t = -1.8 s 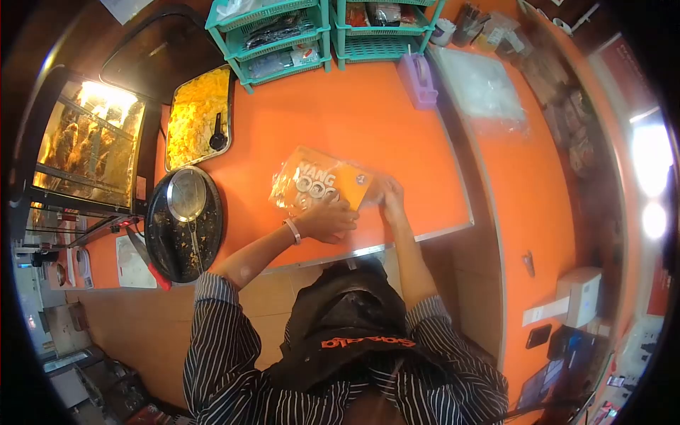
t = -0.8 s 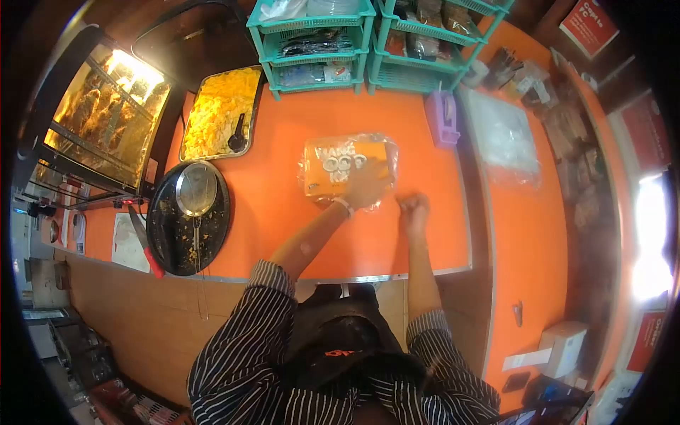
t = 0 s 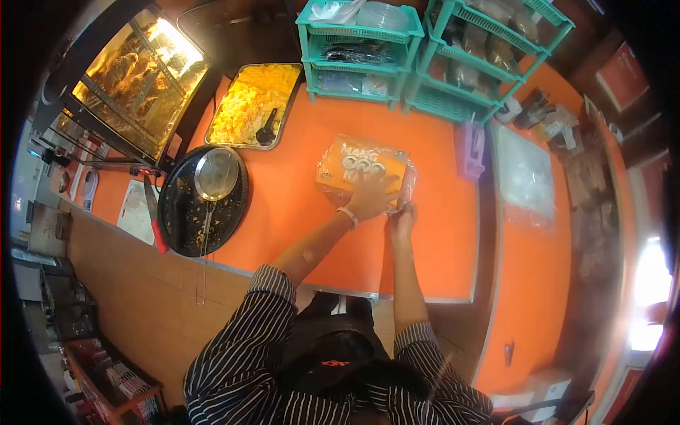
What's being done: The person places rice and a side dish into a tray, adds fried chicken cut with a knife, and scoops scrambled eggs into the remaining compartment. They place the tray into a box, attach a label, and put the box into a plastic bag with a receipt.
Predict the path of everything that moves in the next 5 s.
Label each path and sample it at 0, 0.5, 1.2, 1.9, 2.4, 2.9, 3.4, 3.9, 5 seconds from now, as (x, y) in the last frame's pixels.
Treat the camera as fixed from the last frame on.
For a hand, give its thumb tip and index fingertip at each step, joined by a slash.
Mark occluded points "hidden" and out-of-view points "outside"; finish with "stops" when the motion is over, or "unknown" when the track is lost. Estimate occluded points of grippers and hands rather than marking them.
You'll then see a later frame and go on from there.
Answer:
orange Mang Katsu box: (363, 170) (381, 187) (381, 188) (375, 198) (380, 234) (349, 263) (352, 225) (350, 218) (350, 218)
clear plastic bag: (367, 173) (384, 191) (383, 183) (378, 192) (375, 227) (362, 187) (397, 115) (578, 240) hidden
left hand: (389, 209)/(399, 194) (395, 228)/(413, 215) (352, 174)/(331, 148) (315, 186)/(341, 185) (331, 199)/(335, 202) (332, 131)/(334, 127) (414, 108)/(418, 112) (557, 193)/(557, 181) (546, 158)/(543, 157)
right hand: (404, 201)/(404, 199) (473, 226)/(476, 224) (399, 206)/(417, 198) (401, 219)/(394, 217) (400, 266)/(390, 265) (387, 283)/(393, 271) (385, 243)/(408, 224) (573, 243)/(582, 237) (526, 154)/(522, 147)

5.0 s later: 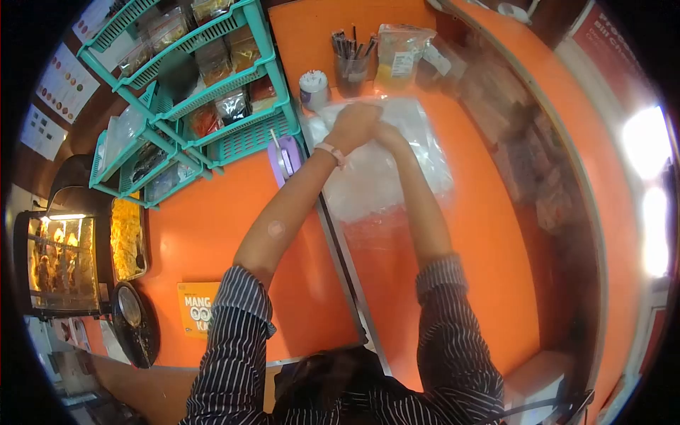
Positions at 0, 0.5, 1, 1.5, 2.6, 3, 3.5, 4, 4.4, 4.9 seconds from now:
clear plastic bag: hidden (387, 161) (388, 168) (394, 198) (420, 353) outside outside outside outside outside
left hand: (377, 124)/(373, 124) (391, 198)/(390, 188) (387, 175)/(383, 170) (372, 194)/(382, 187) (406, 316)/(408, 310) (272, 417)/(269, 410) outside outside outside outside
right hand: (359, 131)/(356, 123) (401, 239)/(405, 230) (389, 189)/(394, 183) (430, 235)/(433, 233) (415, 375)/(424, 373) (316, 415)/(317, 411) outside outside outside outside

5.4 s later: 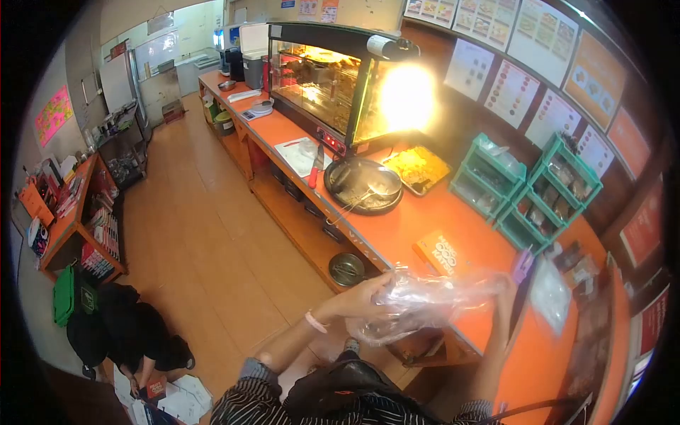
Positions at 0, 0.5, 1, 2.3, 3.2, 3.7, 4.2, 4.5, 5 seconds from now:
orange Mang Katsu box: (443, 255) (443, 255) (443, 255) (471, 233) (465, 233) (467, 225) (467, 224) (473, 219) (476, 217)
clear plastic bag: (425, 303) (464, 233) (474, 235) (472, 211) (461, 233) (464, 237) (464, 236) (478, 233) (491, 211)
left hand: (397, 309)/(403, 284) (431, 184)/(437, 179) (445, 192)/(449, 193) (450, 217)/(450, 216) (457, 203)/(453, 201) (457, 204)/(456, 197) (471, 243)/(474, 243) (477, 240)/(482, 238) (495, 172)/(490, 172)
right hand: (492, 280)/(494, 273) (504, 281)/(504, 275) (501, 272)/(496, 271) (487, 247)/(487, 251) (478, 242)/(478, 244) (476, 242)/(477, 248) (491, 256)/(502, 259) (509, 242)/(508, 243) (538, 205)/(541, 207)

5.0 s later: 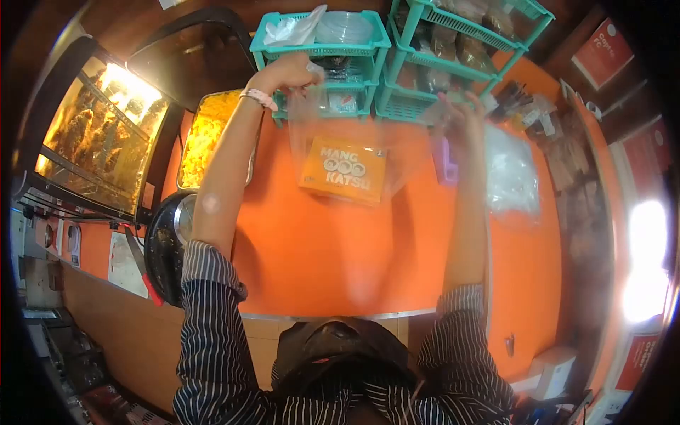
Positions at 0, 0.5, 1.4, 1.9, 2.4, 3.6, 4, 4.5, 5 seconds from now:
clear plastic bag: (361, 149) (354, 148) (359, 149) (353, 144) (350, 143) (353, 147) (353, 147) (329, 152) (317, 163)
thin translucent plastic glove: hidden hidden (304, 25) (261, 14) (290, 27) outside (437, 131) (343, 166) hidden
left hand: (324, 79)/(315, 85) (307, 19)/(294, 16) (284, 21)/(282, 23) (286, 9)/(289, 5) (306, 42)/(308, 37) outside (421, 115)/(420, 103) (323, 128)/(322, 102) (274, 110)/(273, 93)
right hand: (454, 102)/(459, 96) (438, 128)/(436, 119) (440, 169)/(437, 158) (433, 175)/(431, 162) (432, 183)/(428, 174) (433, 202)/(434, 189) (420, 131)/(433, 118) (290, 167)/(288, 163) (380, 187)/(388, 180)

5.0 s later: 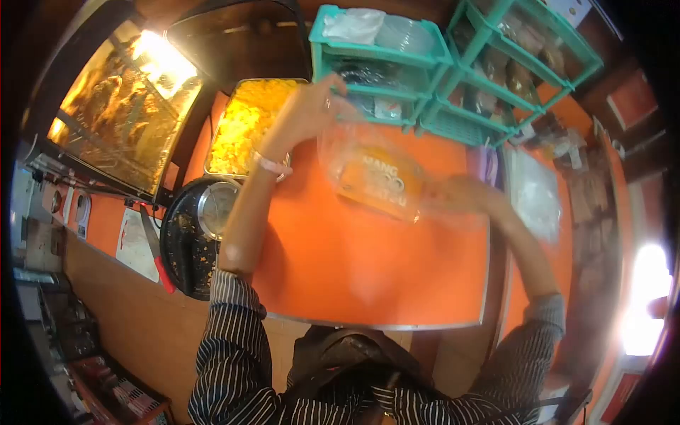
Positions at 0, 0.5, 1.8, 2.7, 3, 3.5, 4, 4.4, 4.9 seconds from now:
orange Mang Katsu box: (381, 182) (383, 181) (358, 287) (392, 221) (391, 227) (416, 266) stops
clear plastic bag: (380, 175) (387, 168) (366, 293) (392, 220) (387, 228) (397, 250) (395, 266) (425, 274) (430, 253)
left hand: (338, 110)/(339, 91) (371, 190)/(379, 144) (390, 248)/(396, 250) (376, 273)/(358, 257) (386, 249)/(385, 234) (391, 244)/(392, 243) (395, 280)/(395, 265) (433, 269)/(432, 258) (422, 263)/(419, 260)
right hand: (431, 205)/(437, 198) (404, 195)/(415, 174) (374, 299)/(373, 282) (381, 223)/(397, 211) (389, 243)/(402, 226) (534, 139)/(537, 137) (539, 124)/(539, 124) (444, 251)/(443, 248) (437, 265)/(439, 255)

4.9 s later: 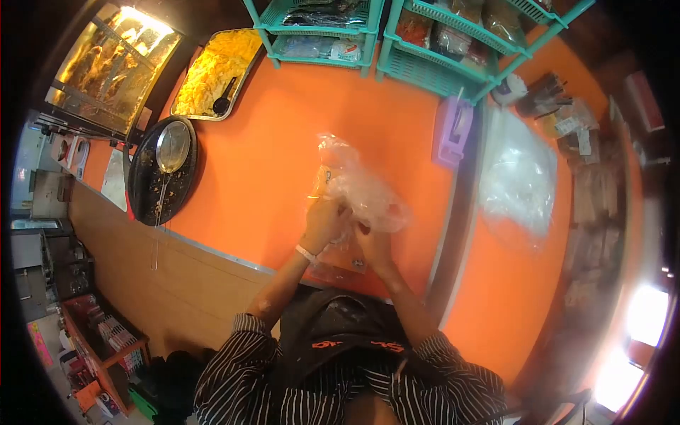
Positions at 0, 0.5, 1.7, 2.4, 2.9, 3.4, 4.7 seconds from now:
clear plastic bag: (356, 204) (351, 208) (350, 207) (340, 206) stops
small metal stapler: (454, 374) (454, 374) (454, 374) (454, 374) (454, 374) hidden (315, 189)
white paper receipt: hidden hidden hidden hidden hidden (149, 133) (304, 153)
left hand: (346, 215)/(343, 211) (358, 218)/(352, 213) (363, 221)/(359, 217) (156, 130)/(162, 128) unknown
right hand: (356, 218)/(361, 207) (364, 217)/(363, 210) (365, 215)/(365, 218) (241, 256)/(240, 195) unknown

